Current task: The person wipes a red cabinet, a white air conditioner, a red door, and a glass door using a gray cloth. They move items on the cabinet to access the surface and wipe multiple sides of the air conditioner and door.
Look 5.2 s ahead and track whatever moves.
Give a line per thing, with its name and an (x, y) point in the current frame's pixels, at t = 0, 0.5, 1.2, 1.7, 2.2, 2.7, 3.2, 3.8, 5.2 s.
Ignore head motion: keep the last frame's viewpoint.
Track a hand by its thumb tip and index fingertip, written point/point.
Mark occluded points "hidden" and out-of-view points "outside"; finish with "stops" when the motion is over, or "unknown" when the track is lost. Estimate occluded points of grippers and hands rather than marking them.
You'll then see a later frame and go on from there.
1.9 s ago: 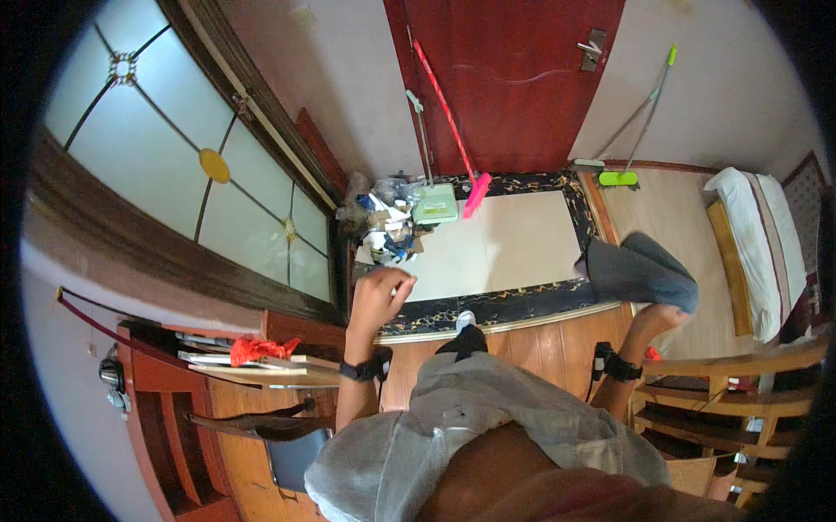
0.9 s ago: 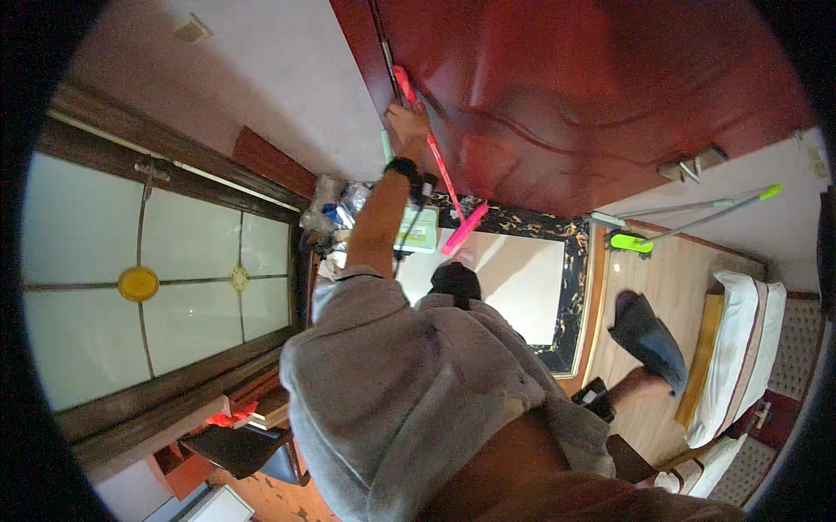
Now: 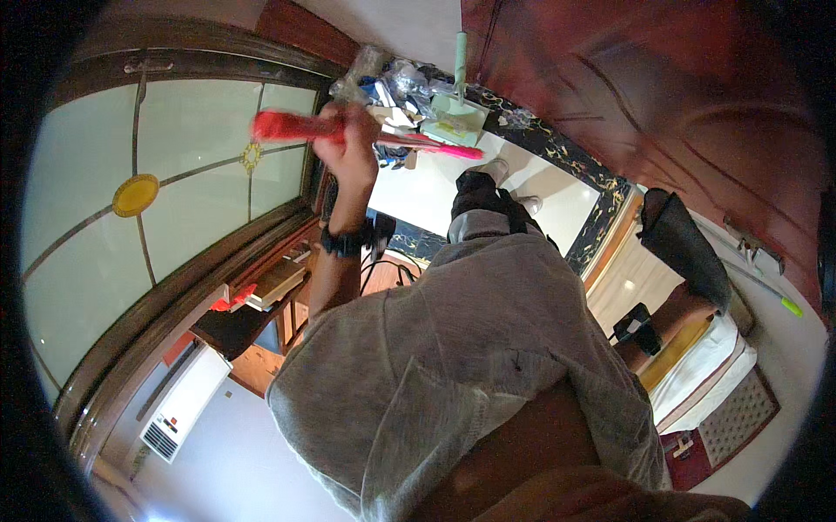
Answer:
gray and purple cloth: (683, 248) (681, 287) (660, 318) (713, 304) (818, 281) hidden hidden hidden hidden
red-handled pink broom: (372, 136) (396, 65) (449, 76) (510, 137) stops
left hand: (355, 105)/(350, 119) (384, 12)/(380, 21) (482, 28)/(471, 2) (674, 250)/(706, 239) unknown
right hand: (701, 274)/(711, 269) (697, 304)/(705, 302) (660, 331)/(670, 323) (719, 346)/(720, 339) (821, 300)/(820, 300) unknown

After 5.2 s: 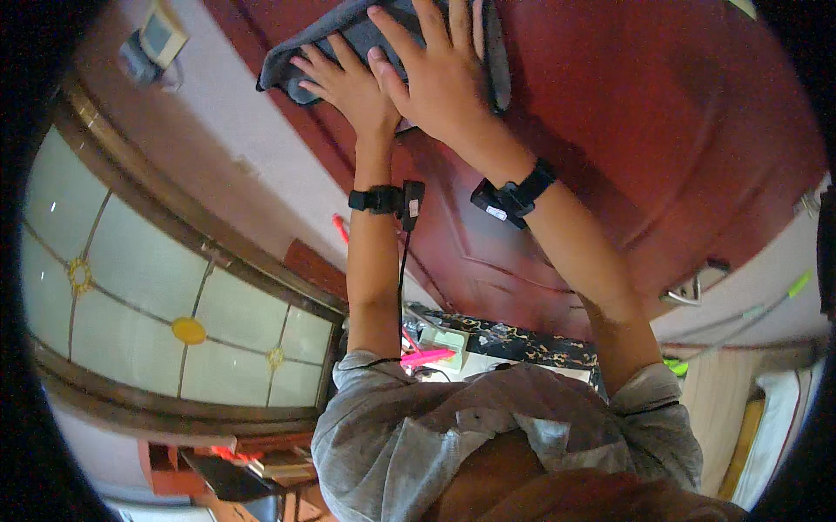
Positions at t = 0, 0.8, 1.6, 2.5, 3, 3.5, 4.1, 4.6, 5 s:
gray and purple cloth: (381, 46) (639, 88) (663, 138) (374, 140) (671, 180) (630, 196) (413, 173) (679, 230) (663, 234)
left hand: (382, 47)/(336, 31) (594, 59)/(583, 2) (672, 139)/(662, 91) (352, 144)/(316, 125) (669, 195)/(669, 153) (605, 205)/(619, 169) (397, 178)/(375, 159) (663, 244)/(682, 221) (641, 240)/(664, 227)
right hand: (389, 46)/(392, 2) (653, 85)/(672, 44) (692, 151)/(726, 127) (381, 165)/(373, 125) (698, 197)/(726, 180) (646, 197)/(684, 180) (441, 193)/(426, 168) (689, 253)/(711, 250) (685, 260)/(683, 255)

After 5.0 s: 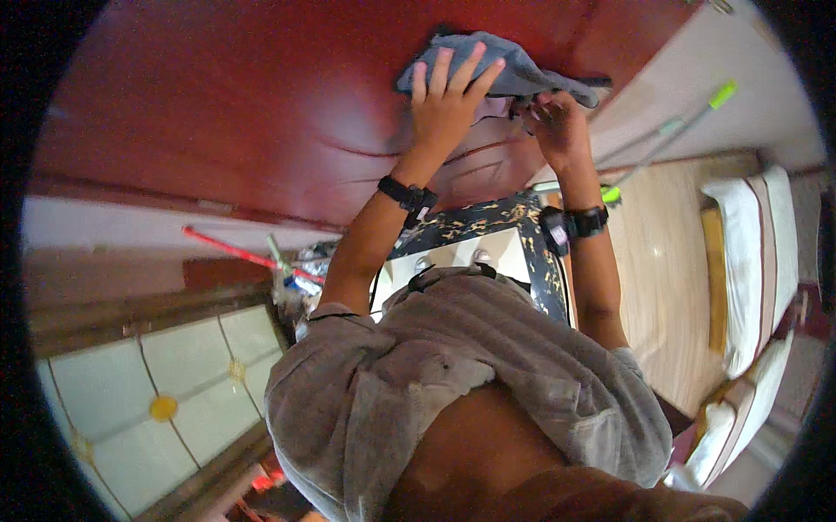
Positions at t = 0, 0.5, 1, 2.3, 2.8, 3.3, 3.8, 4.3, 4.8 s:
gray and purple cloth: (503, 73) (232, 164) (291, 166) (263, 188) (397, 158) (507, 147) (301, 183) (335, 185) (530, 150)
left hand: (475, 89)/(496, 65) (213, 180)/(198, 185) (242, 172)/(255, 170) (218, 200)/(230, 197) (339, 169)/(343, 166) (482, 136)/(487, 141) (243, 195)/(261, 199) (289, 192)/(298, 184) (482, 146)/(498, 151)
right hand: (547, 94)/(544, 89) (279, 132)/(269, 141) (353, 146)/(343, 145) (321, 193)/(312, 179) (469, 139)/(452, 146) (574, 143)/(564, 133) (367, 163)/(351, 174) (393, 163)/(379, 160) (577, 149)/(569, 134)

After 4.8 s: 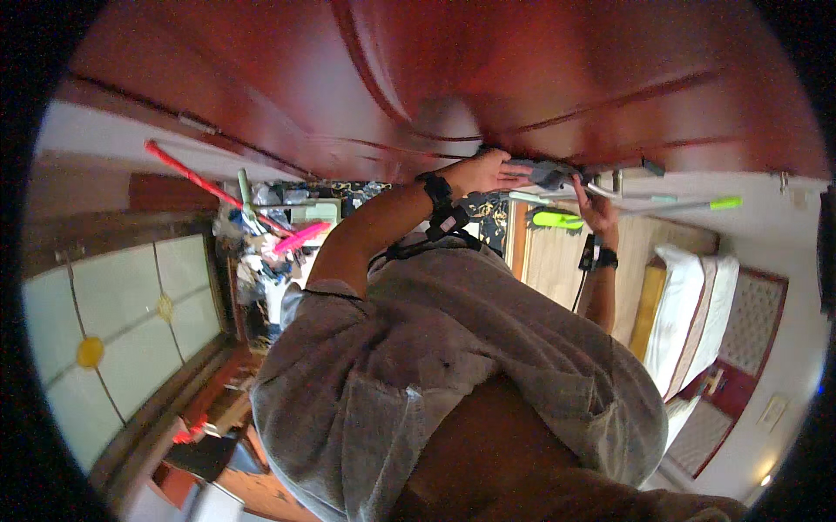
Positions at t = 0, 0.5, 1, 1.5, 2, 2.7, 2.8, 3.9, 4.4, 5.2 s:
gray and purple cloth: (546, 175) (363, 146) (328, 140) (558, 182) (410, 151) (505, 176) (521, 178) (374, 161) (515, 174) (352, 167)
left hand: (507, 155)/(519, 165) (337, 135)/(328, 143) (276, 124)/(289, 125) (526, 170)/(526, 167) (356, 137)/(365, 144) (470, 159)/(472, 162) (488, 163)/(489, 165) (329, 154)/(344, 158) (489, 165)/(488, 163) (305, 160)/(309, 162)
right hand: (585, 191)/(583, 174) (427, 148)/(402, 149) (389, 137)/(371, 138) (601, 186)/(589, 180) (471, 149)/(453, 144) (546, 179)/(540, 172) (562, 180)/(553, 173) (415, 158)/(402, 160) (564, 175)/(555, 175) (388, 163)/(375, 161)

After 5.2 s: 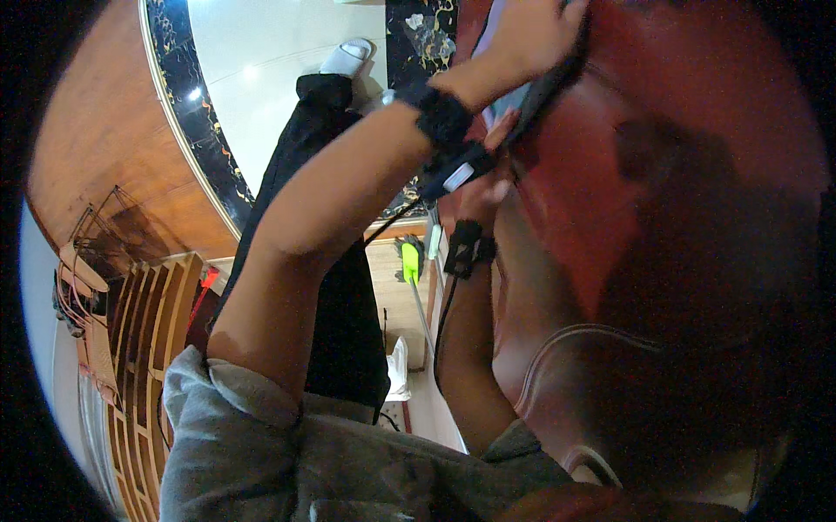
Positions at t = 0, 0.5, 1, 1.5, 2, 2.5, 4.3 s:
gray and purple cloth: (533, 89) (469, 269) (506, 113) (511, 31) (461, 259) (473, 184) (482, 80)
left hand: (597, 9)/(572, 3) (484, 257)/(480, 254) (533, 56)/(518, 68) outside (474, 226)/(469, 225) (488, 134)/(483, 136) (502, 67)/(492, 78)
right hand: (522, 149)/(527, 118) (511, 323)/(512, 303) (505, 158)/(500, 131) (490, 236)/(490, 213) (480, 328)/(482, 310) (491, 274)/(491, 254) (496, 130)/(497, 107)

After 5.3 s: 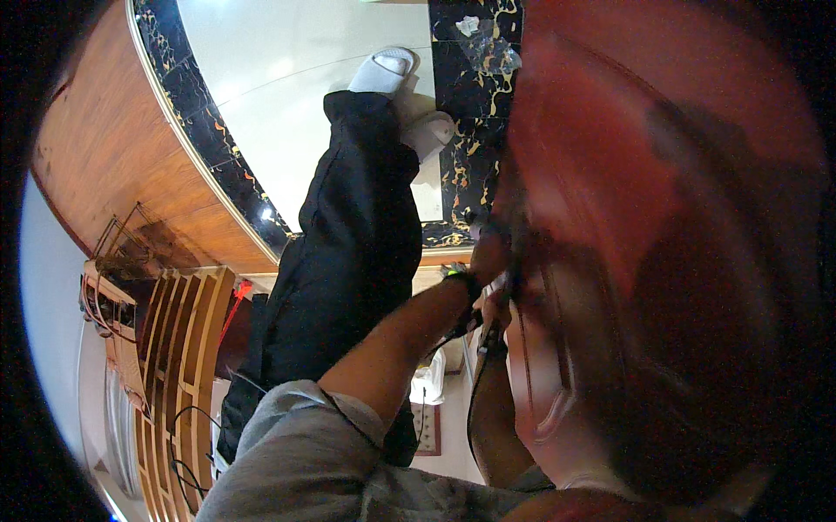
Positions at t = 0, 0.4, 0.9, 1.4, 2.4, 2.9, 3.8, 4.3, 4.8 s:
gray and purple cloth: (500, 248) (557, 27) (498, 187) (495, 214) (492, 239) (485, 188) (521, 354) (497, 212) (408, 398)
left hand: (510, 240)/(507, 236) (588, 5)/(569, 3) (534, 90)/(530, 78) (339, 325)/(362, 318) (324, 327)/(338, 318) (301, 326)/(328, 327) (274, 334)/(274, 314) (302, 369)/(311, 352) (364, 386)/(402, 376)
right hand: (543, 242)/(542, 226) (552, 121)/(549, 101) (536, 182)/(535, 162) (525, 214)/(525, 196) (518, 255)/(519, 241) (520, 213)/(522, 199) (544, 392)/(555, 376) (507, 244)/(508, 238) (424, 422)/(425, 408)

